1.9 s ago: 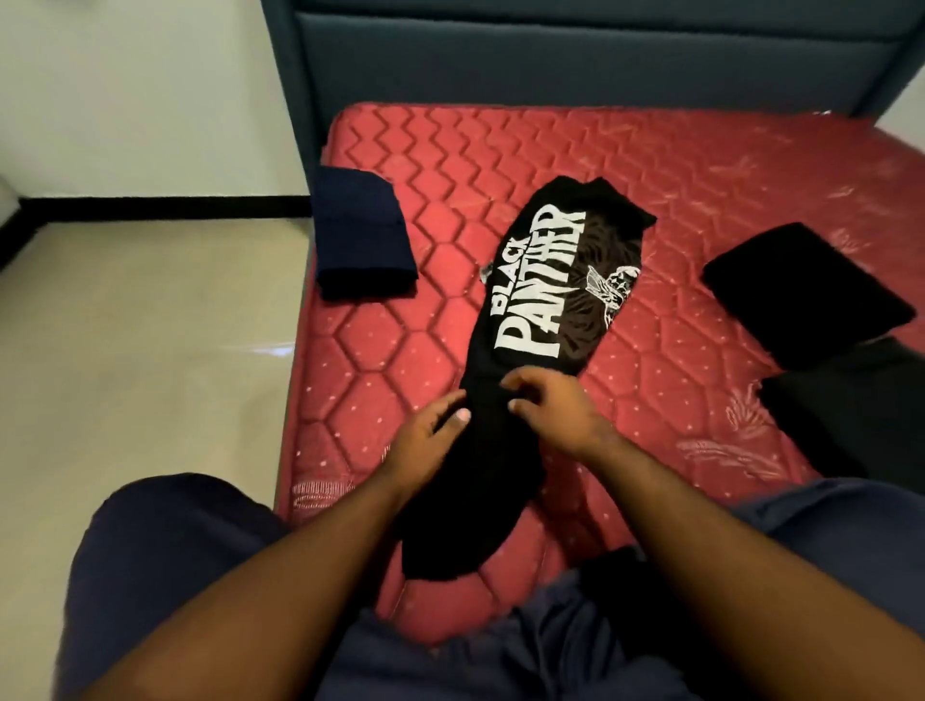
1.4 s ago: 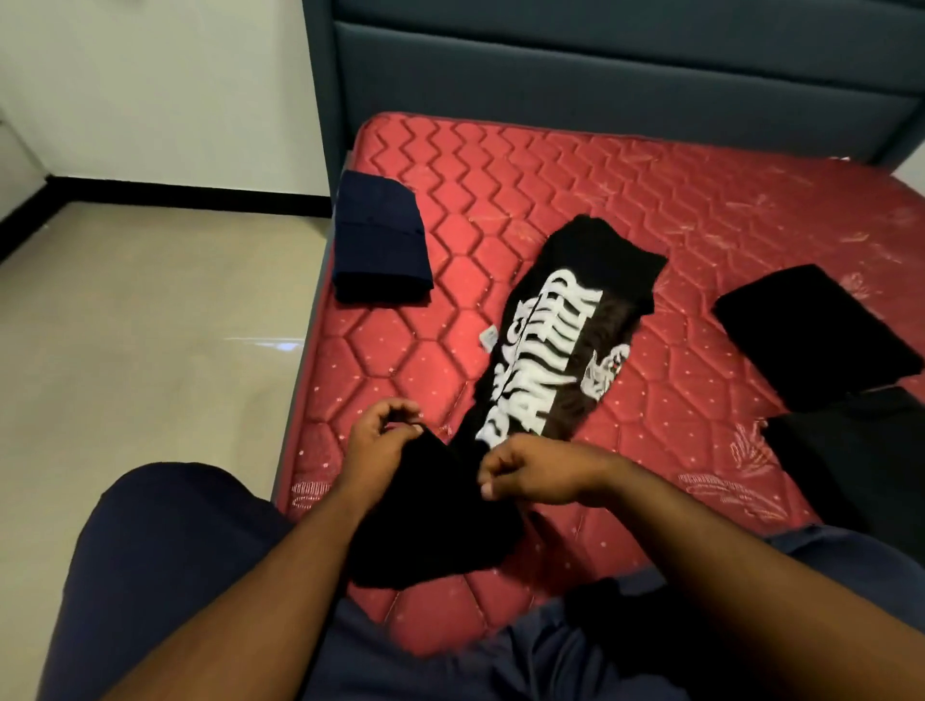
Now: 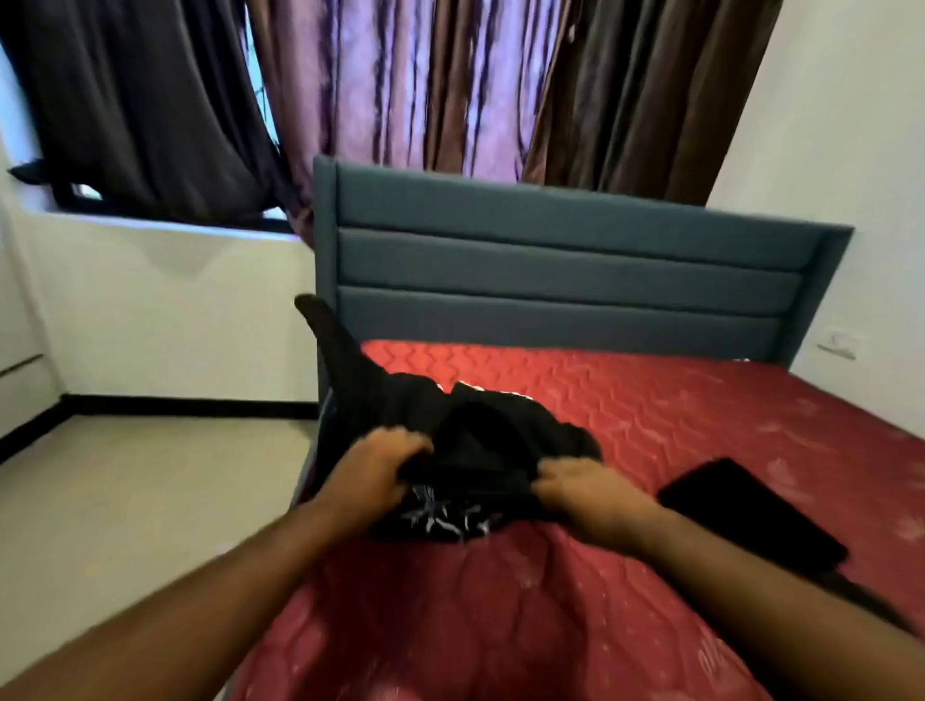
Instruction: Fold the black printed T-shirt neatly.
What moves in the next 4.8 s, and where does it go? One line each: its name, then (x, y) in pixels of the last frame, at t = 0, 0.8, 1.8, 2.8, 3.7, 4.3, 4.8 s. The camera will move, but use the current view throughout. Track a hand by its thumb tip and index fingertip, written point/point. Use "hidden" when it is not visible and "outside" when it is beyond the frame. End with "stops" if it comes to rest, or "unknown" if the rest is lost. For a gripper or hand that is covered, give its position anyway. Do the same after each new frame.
black printed T-shirt: (455, 448) (450, 540) (473, 441) (506, 340) (482, 586) (476, 560) (474, 581)
left hand: (405, 484)/(436, 452) (362, 617)/(371, 604) (390, 375)/(406, 365) (323, 199)/(339, 181) (428, 589)/(416, 558) (472, 631)/(468, 624) outside/(449, 695)
right hand: (557, 508)/(550, 507) (515, 639)/(516, 636) (598, 390)/(587, 382) (665, 227)/(685, 218) (596, 615)/(590, 577) (544, 671)/(523, 595) outside

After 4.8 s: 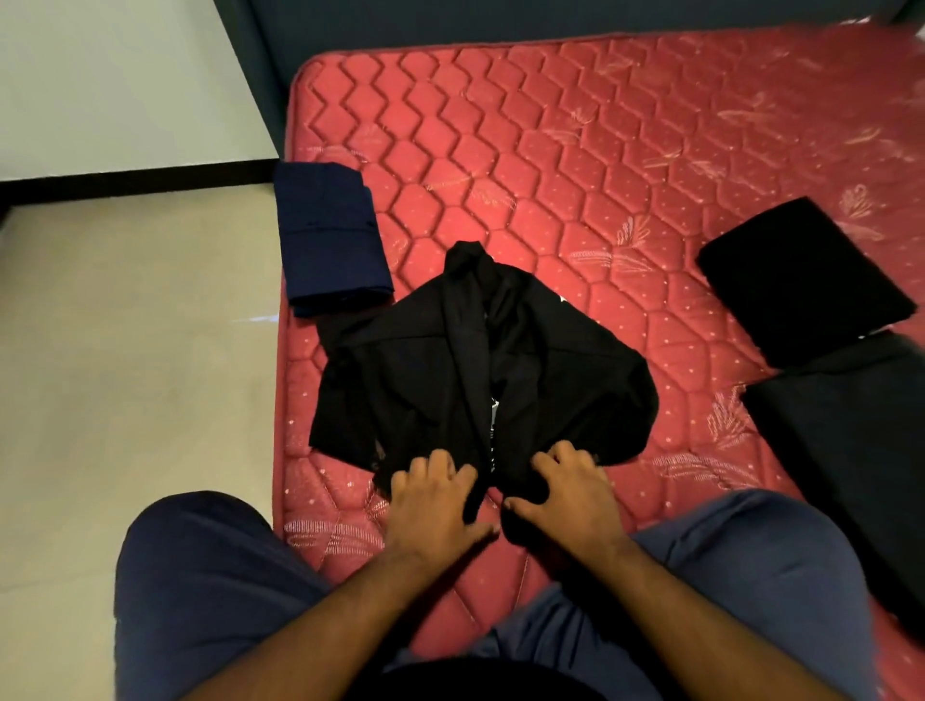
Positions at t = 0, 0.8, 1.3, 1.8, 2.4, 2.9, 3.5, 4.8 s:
black printed T-shirt: (484, 383) (486, 388) (476, 360) (474, 359) (475, 362) (457, 365) (408, 344) outside
left hand: (498, 519)/(467, 480) (390, 278)/(391, 254) (267, 243)/(267, 251) (477, 343)/(451, 314) (483, 349)/(470, 329) (343, 349)/(340, 341) (116, 278)/(112, 267) unknown
right hand: (508, 501)/(535, 481) (616, 313)/(598, 298) (647, 213)/(656, 212) (502, 327)/(495, 311) (506, 376)/(469, 340) (507, 282)/(486, 268) (450, 285)/(441, 279) outside

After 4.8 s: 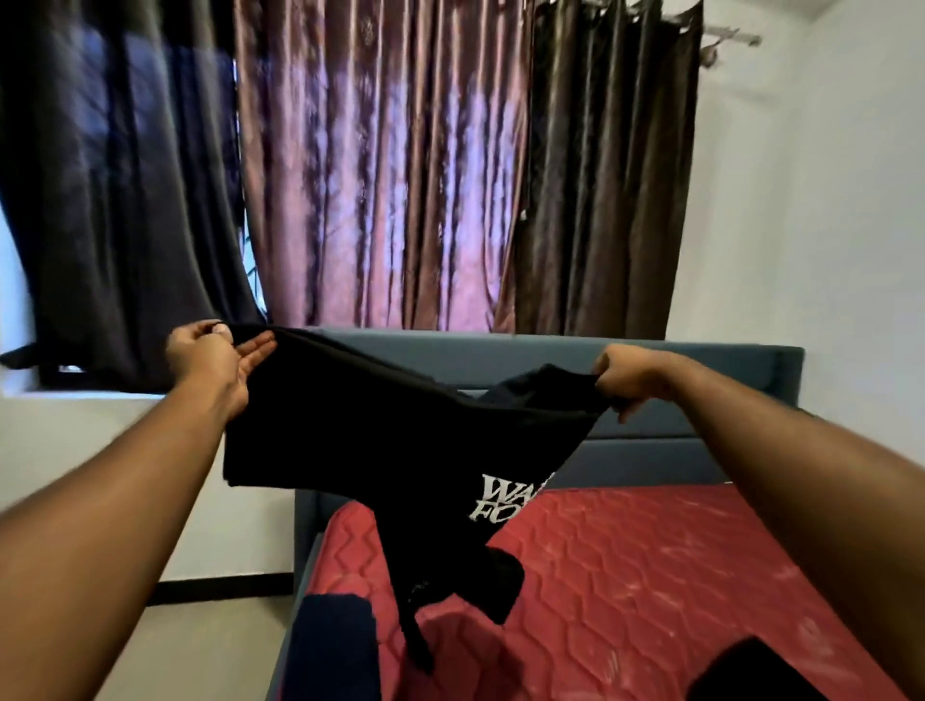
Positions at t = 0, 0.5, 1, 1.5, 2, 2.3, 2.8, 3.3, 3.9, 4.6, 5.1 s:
black printed T-shirt: (434, 463) (474, 511) (487, 443) (503, 564) outside outside outside outside outside outside outside
left hand: (221, 341)/(218, 322) (201, 360)/(199, 344) (303, 348)/(304, 331) (332, 567)/(324, 544) outside outside outside outside outside outside outside
right hand: (613, 388)/(596, 398) (708, 338)/(671, 351) (614, 348)/(605, 336) (671, 595)/(641, 565) outside outside outside outside outside outside outside

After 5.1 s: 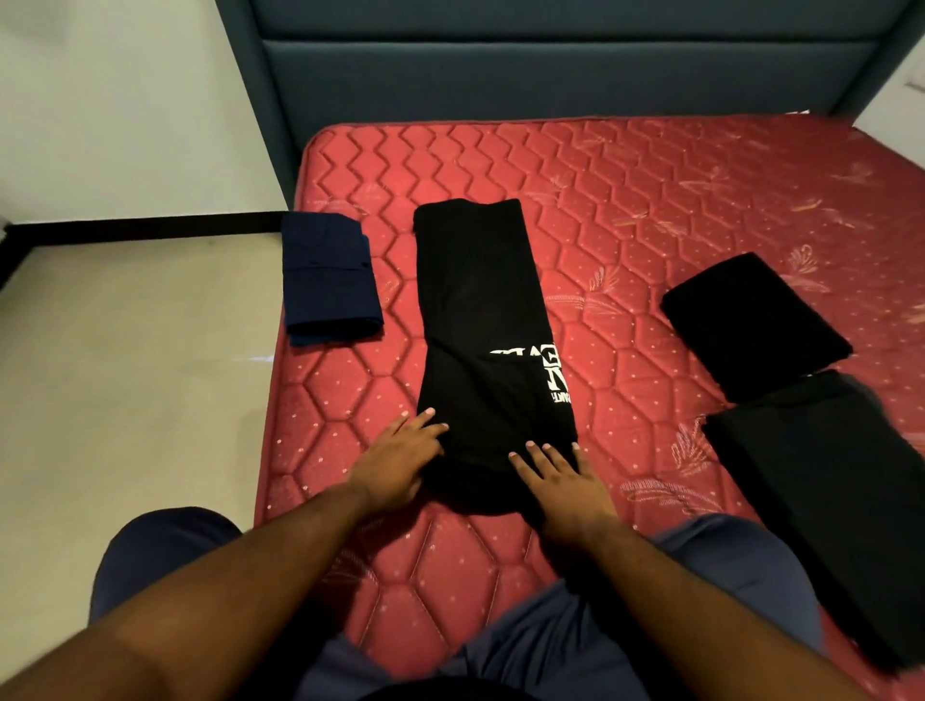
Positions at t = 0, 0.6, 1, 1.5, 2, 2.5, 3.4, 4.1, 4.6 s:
black printed T-shirt: (486, 354) (475, 402) (466, 340) (467, 349) (464, 388) (463, 400) (503, 88) (479, 395) (481, 372)
left hand: (411, 472)/(435, 462) (399, 407)/(409, 406) (408, 269)/(411, 269) (429, 413)/(407, 406) (401, 448)/(386, 459) (389, 521)/(411, 457) (402, 114)/(417, 86) (406, 448)/(406, 427) (423, 325)/(413, 316)
right hand: (533, 506)/(518, 446) (565, 435)/(541, 435) (514, 242)/(509, 236) (502, 420)/(519, 404) (531, 449)/(535, 426) (536, 539)/(522, 468) (594, 119)/(594, 88) (566, 434)/(561, 424) (537, 326)/(539, 325)

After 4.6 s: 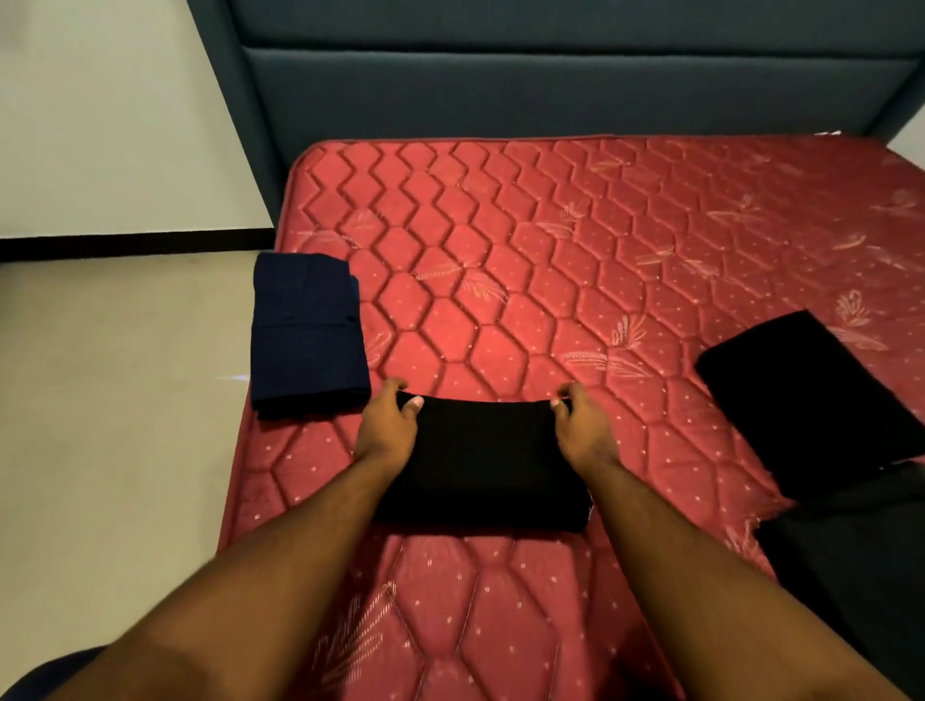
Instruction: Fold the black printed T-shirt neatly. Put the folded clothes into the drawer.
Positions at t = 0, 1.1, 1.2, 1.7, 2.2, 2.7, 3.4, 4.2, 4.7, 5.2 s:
black printed T-shirt: (487, 463) (479, 474) (493, 466) (831, 369) (816, 406) (798, 409) (812, 389) (812, 389) hidden hidden
left hand: (417, 400)/(406, 386) (430, 433)/(411, 448) (452, 429)/(443, 438) (807, 275)/(777, 253) (842, 375)/(853, 339) (831, 378)/(841, 354) (562, 423)/(556, 378) (393, 379)/(398, 312) outside unknown
right hand: (555, 403)/(557, 398) (541, 463)/(550, 453) (558, 464)/(553, 461) (878, 409)/(870, 399) (869, 396)/(904, 390) (848, 403)/(874, 389) (585, 427)/(599, 396) (427, 386)/(446, 334) outside outside

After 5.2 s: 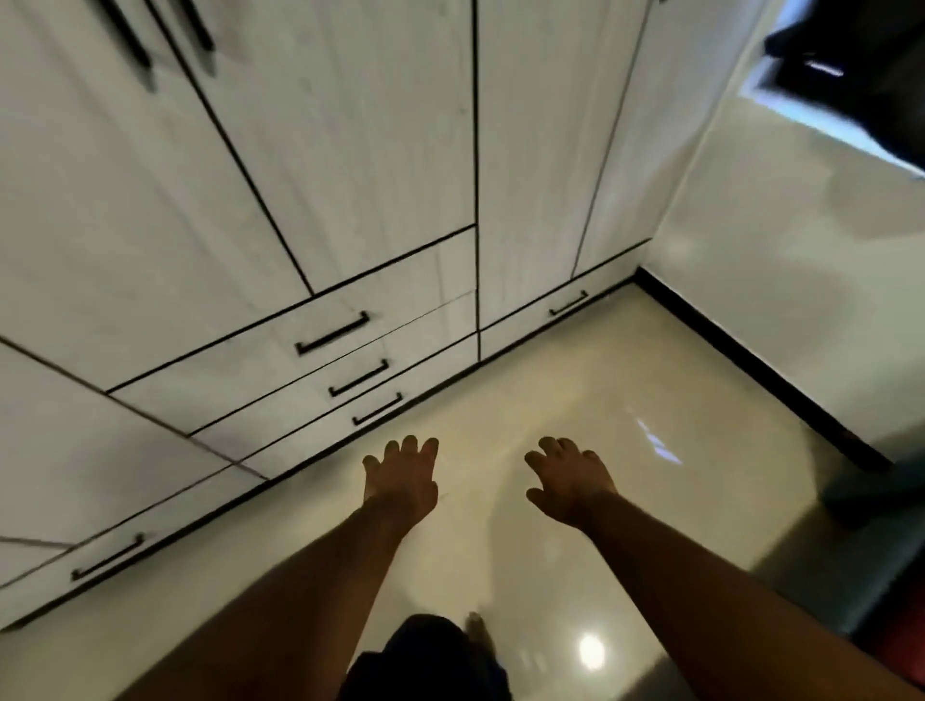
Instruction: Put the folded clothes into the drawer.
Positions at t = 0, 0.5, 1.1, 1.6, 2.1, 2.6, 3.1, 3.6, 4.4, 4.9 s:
white drawer with black handle: (373, 409) (373, 409) (378, 402) (382, 412) (389, 436) (396, 470) (419, 485) (446, 504) hidden hidden
left hand: (432, 479)/(432, 437) (378, 428)/(370, 406) (382, 434)/(374, 408) (389, 447)/(387, 445) (380, 523)/(371, 496) (400, 583)/(395, 553) (426, 593)/(417, 562) (611, 600)/(619, 550) outside outside
right hand: (531, 485)/(532, 455) (424, 418)/(420, 399) (413, 422)/(396, 397) (408, 428)/(400, 408) (438, 486)/(426, 465) (464, 543)/(454, 521) (480, 564)/(466, 537) (682, 625)/(684, 583) outside outside

